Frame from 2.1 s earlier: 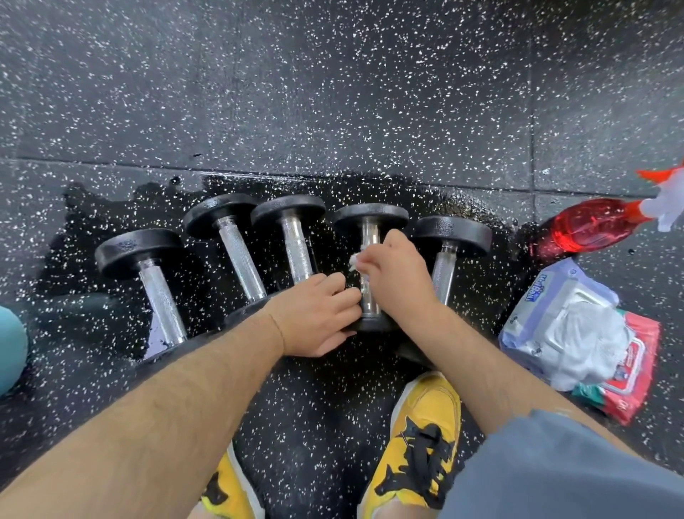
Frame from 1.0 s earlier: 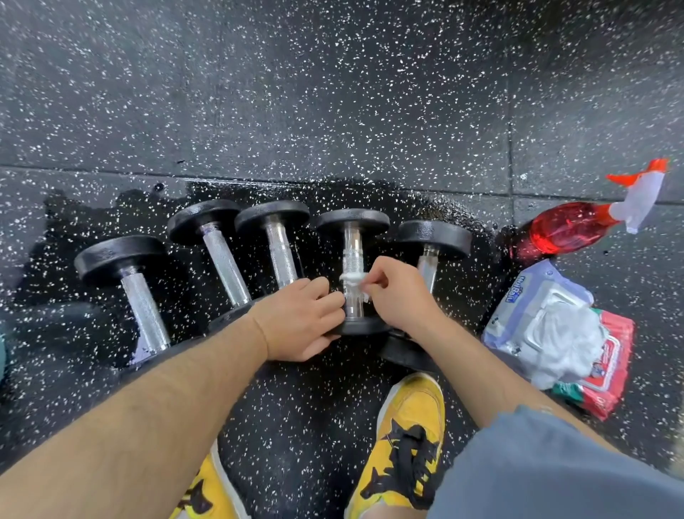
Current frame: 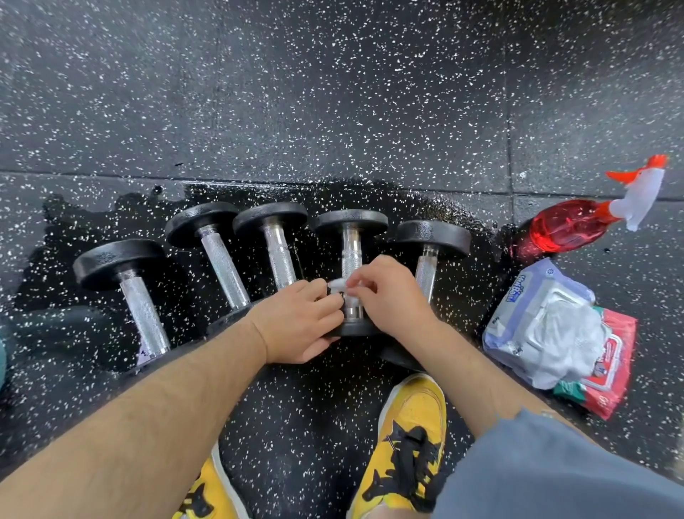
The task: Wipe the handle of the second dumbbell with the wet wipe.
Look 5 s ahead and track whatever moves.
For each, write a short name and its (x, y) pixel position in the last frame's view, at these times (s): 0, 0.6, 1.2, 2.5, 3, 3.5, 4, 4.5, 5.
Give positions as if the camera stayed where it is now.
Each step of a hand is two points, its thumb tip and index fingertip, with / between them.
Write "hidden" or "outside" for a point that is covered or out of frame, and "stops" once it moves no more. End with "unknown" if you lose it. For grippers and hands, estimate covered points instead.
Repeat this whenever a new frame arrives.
white wet wipe: (340, 286) (350, 310) (352, 307) (352, 261) (361, 258) (354, 260) (341, 264) (340, 237) (342, 238)
right hand: (351, 284)/(348, 286) (344, 296)/(342, 300) (358, 307)/(357, 308) (339, 263)/(368, 253) (350, 263)/(358, 272) (342, 264)/(341, 261) (354, 249)/(355, 249) (346, 241)/(347, 252) (346, 241)/(348, 250)

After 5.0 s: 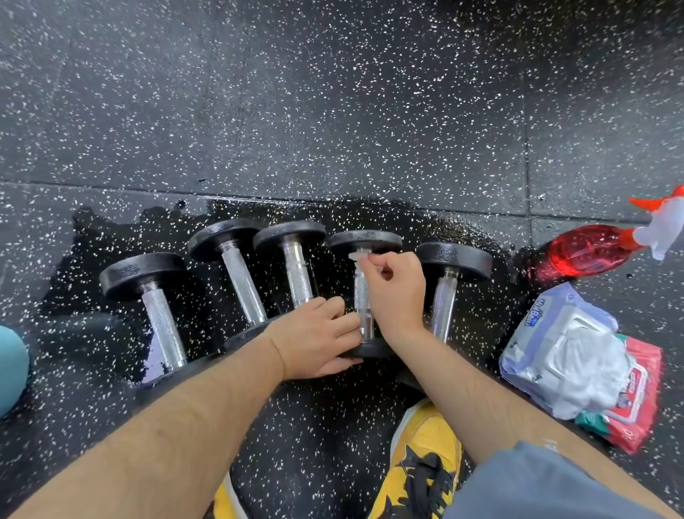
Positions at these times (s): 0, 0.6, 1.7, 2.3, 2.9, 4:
white wet wipe: (360, 257) (350, 279) (362, 278) (352, 301) (358, 290) (352, 298)
right hand: (364, 260)/(366, 269) (356, 273)/(354, 282) (371, 273)/(369, 280) (355, 299)/(354, 300) (367, 289)/(365, 288) (354, 297)/(354, 298)

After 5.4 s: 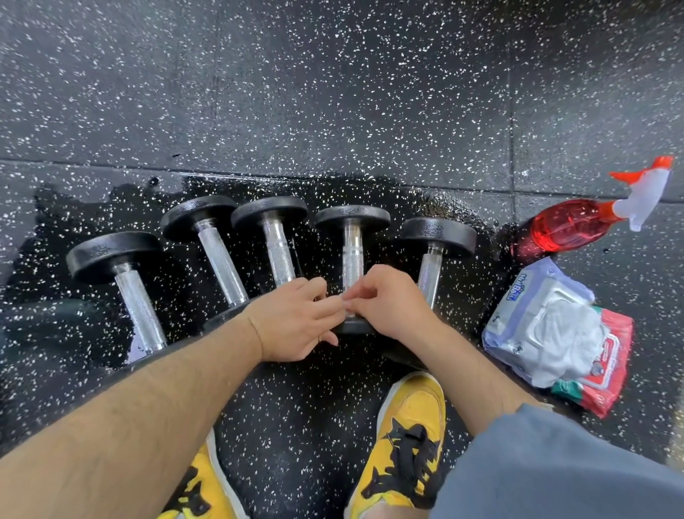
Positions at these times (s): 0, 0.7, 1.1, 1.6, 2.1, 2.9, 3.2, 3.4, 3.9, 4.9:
white wet wipe: (348, 309) (353, 305) (356, 305) (360, 306) (352, 313) (351, 299) (345, 303) (359, 291) (350, 293) (359, 291)
right hand: (345, 297)/(344, 298) (356, 309)/(368, 300) (369, 307)/(364, 291) (373, 304)/(372, 281) (341, 299)/(371, 291) (344, 294)/(368, 273) (340, 288)/(368, 273) (346, 287)/(371, 273) (341, 280)/(369, 266) (366, 273)/(360, 277)

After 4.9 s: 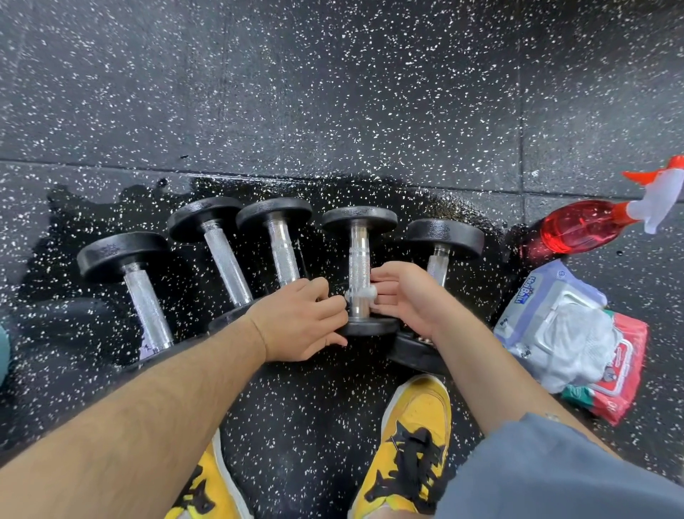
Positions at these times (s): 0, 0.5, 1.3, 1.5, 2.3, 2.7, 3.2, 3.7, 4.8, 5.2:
white wet wipe: (363, 293) (354, 290) (359, 275) (355, 272) (354, 260) (348, 266) (355, 270) (348, 277) (355, 276) (361, 273)
right hand: (370, 275)/(365, 279) (359, 260)/(359, 268) (374, 284)/(375, 282) (352, 279)/(370, 284) (368, 258)/(367, 268) (377, 267)/(375, 269) (375, 247)/(364, 273) (348, 274)/(350, 282) (349, 271)/(365, 274) (364, 273)/(377, 259)

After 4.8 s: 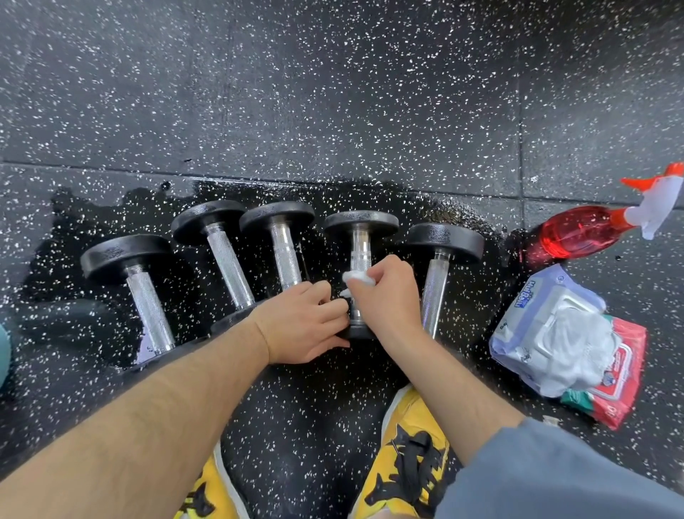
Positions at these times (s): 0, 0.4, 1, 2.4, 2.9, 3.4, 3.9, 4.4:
white wet wipe: (357, 279) (362, 277) (368, 264) (356, 246) (359, 240) (353, 240) (360, 239) (356, 246)
right hand: (351, 274)/(366, 278) (365, 276)/(379, 263) (367, 262)/(378, 250) (370, 248)/(370, 260) (375, 238)/(369, 243) (353, 230)/(369, 243) (376, 232)/(373, 241) (358, 238)/(368, 248)

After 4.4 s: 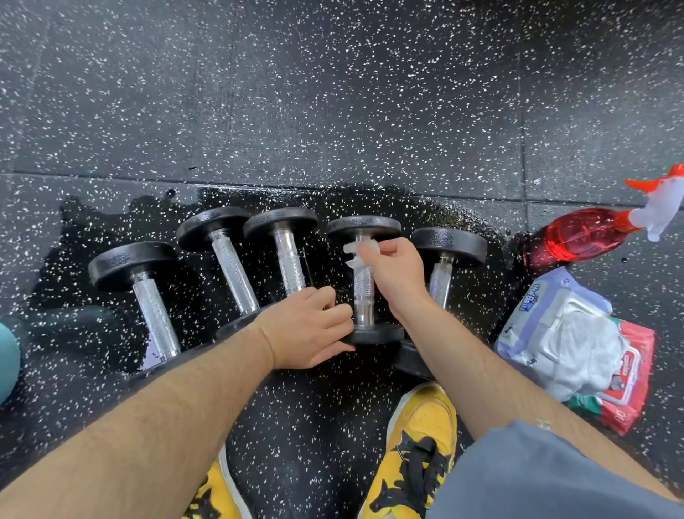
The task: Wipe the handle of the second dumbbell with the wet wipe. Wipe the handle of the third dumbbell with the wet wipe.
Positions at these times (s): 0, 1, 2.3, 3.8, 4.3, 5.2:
white wet wipe: (359, 251) (364, 243) (363, 286) (370, 309) (346, 275) (297, 261)
left hand: (351, 343)/(337, 325) (352, 343)/(339, 324) (350, 344)/(335, 325) (353, 342)/(339, 322) (351, 342)/(342, 323) (289, 337)/(288, 313)
right hand: (360, 243)/(371, 253) (357, 237)/(374, 250) (349, 285)/(375, 273) (360, 302)/(361, 299) (347, 270)/(347, 260) (306, 260)/(303, 249)

